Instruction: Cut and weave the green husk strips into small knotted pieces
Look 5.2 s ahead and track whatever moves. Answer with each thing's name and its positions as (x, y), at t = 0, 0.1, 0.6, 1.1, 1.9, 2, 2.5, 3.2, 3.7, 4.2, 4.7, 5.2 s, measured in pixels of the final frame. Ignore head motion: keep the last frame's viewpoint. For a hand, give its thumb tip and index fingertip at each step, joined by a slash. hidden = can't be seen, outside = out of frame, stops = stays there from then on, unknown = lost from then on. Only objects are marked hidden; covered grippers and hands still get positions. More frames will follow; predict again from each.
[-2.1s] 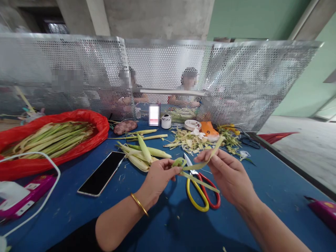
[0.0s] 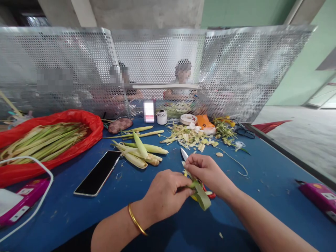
knotted green husk strips: (197, 187) (198, 188) (197, 188) (194, 184) (189, 177) (185, 170) (182, 168) (187, 172) (185, 172) (172, 158) (172, 158) (169, 155)
left hand: (193, 191)/(195, 199) (196, 194)/(199, 199) (196, 197)/(201, 205) (190, 190)/(183, 201) (192, 179)/(184, 192) (188, 173)/(182, 185) (185, 172)/(183, 178) (190, 170)/(190, 177) (191, 177)/(189, 181) (180, 159)/(180, 160) (181, 161)/(180, 156) (176, 157)/(174, 153)
right hand: (184, 165)/(188, 170) (186, 161)/(190, 167) (191, 151)/(195, 158) (187, 155)/(190, 161) (192, 154)/(190, 150) (187, 159)/(187, 158) (183, 169)/(184, 168) (184, 170)/(184, 171) (189, 162)/(190, 166) (171, 178)/(174, 183) (177, 186)/(183, 195) (179, 184)/(182, 187)

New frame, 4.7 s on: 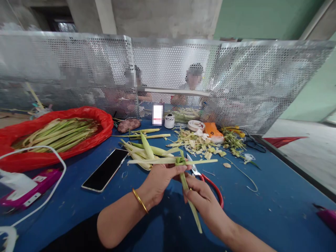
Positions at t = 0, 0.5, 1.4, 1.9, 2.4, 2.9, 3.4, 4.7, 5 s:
knotted green husk strips: (181, 162) (178, 160) (179, 161) (190, 176) (192, 183) (195, 184) (198, 201) (188, 171) (184, 163)
left hand: (191, 167)/(188, 162) (185, 162)/(183, 158) (185, 164)/(183, 162) (193, 169)/(193, 183) (195, 184)/(193, 190) (197, 178)/(202, 194) (204, 197)/(197, 216) (194, 171)/(195, 173) (192, 169)/(191, 162)
right hand: (184, 192)/(190, 202) (187, 190)/(190, 194) (197, 176)/(201, 188) (191, 167)/(195, 177) (194, 166)/(200, 178) (198, 161)/(205, 174) (188, 175)/(195, 181) (208, 168)/(203, 163) (186, 178)/(185, 183)

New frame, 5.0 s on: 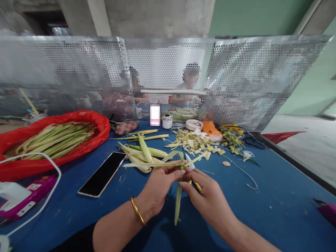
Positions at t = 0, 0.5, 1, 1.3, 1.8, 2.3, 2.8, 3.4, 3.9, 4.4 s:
knotted green husk strips: (182, 165) (182, 168) (181, 165) (181, 164) (182, 168) (181, 167) (182, 169) (186, 179) (190, 190) (192, 194)
left hand: (190, 170)/(189, 163) (189, 170)/(189, 163) (187, 168)/(187, 162) (187, 170)/(187, 165) (187, 171)/(184, 166) (181, 161)/(184, 165) (185, 168)/(183, 166) (191, 181)/(189, 183) (195, 190)/(189, 200) (199, 199)/(193, 207)
right hand: (184, 179)/(183, 185) (185, 180)/(186, 191) (185, 184)/(190, 197) (191, 173)/(190, 174) (193, 181)/(192, 194) (194, 181)/(194, 193) (190, 183)/(189, 194) (195, 174)/(191, 183) (189, 176)/(186, 178) (187, 177)/(191, 183)

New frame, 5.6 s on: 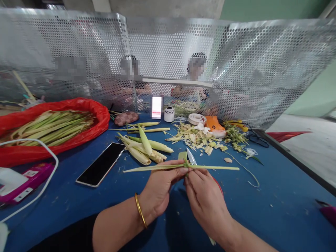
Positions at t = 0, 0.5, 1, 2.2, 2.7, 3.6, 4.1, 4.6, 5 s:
knotted green husk strips: (185, 165) (175, 151) (175, 153) (183, 160) (180, 160) (192, 173) (190, 171) (193, 160) (185, 165)
left hand: (191, 170)/(185, 162) (179, 154)/(179, 150) (176, 155)/(177, 151) (187, 163)/(185, 160) (185, 161)/(184, 161) (193, 175)/(195, 172) (192, 173)/(191, 170) (177, 154)/(177, 156) (188, 163)/(188, 169)
right hand: (188, 178)/(185, 188) (179, 175)/(177, 185) (174, 183)/(177, 202) (189, 172)/(189, 180) (189, 175)/(189, 184) (197, 156)/(198, 163) (203, 151)/(201, 147) (195, 158)/(195, 170) (187, 171)/(184, 176)

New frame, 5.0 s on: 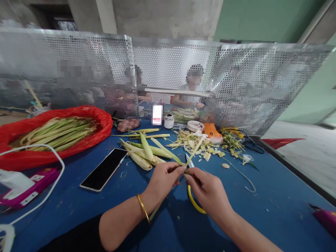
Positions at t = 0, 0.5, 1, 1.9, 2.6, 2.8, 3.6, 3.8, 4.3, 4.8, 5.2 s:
knotted green husk strips: (185, 169) (185, 168) (185, 171) (180, 162) (186, 181) (189, 187) (174, 172) (175, 173) (180, 179) (183, 178) (175, 167)
left hand: (188, 167)/(188, 174) (190, 168)/(188, 174) (187, 168)/(185, 174) (183, 161)/(186, 162) (192, 182)/(193, 187) (199, 200)/(201, 207) (177, 164)/(181, 167) (180, 166)/(182, 169) (187, 170)/(187, 174) (188, 172)/(189, 175) (177, 162)/(180, 163)
right hand: (187, 175)/(185, 180) (191, 177)/(184, 180) (186, 173)/(184, 176) (203, 159)/(199, 165) (194, 173)/(191, 169) (185, 181)/(189, 190) (178, 200)/(172, 195) (175, 203)/(168, 198) (191, 178)/(187, 182) (187, 169)/(189, 177) (190, 171)/(186, 169)

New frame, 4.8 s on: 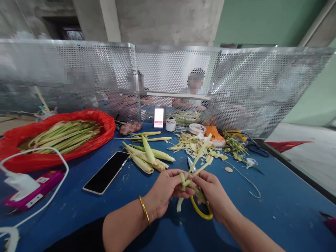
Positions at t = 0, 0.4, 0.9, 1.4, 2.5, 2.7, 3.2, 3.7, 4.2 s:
knotted green husk strips: (185, 182) (177, 171) (185, 182) (190, 180) (181, 168) (181, 170) (183, 172) (187, 175) (193, 185)
left hand: (189, 175)/(191, 179) (178, 165)/(182, 167) (189, 181)/(192, 186) (194, 182)/(197, 185) (186, 171)/(184, 170) (188, 172)/(183, 170) (189, 175)/(183, 173) (187, 179)/(185, 177) (194, 189)/(195, 191)
right hand: (188, 172)/(190, 181) (192, 175)/(188, 172) (196, 179)/(188, 180) (196, 174)/(199, 185) (196, 181)/(190, 177) (202, 180)/(192, 178) (201, 168)/(200, 178) (192, 178)/(198, 189) (194, 176)/(195, 180)

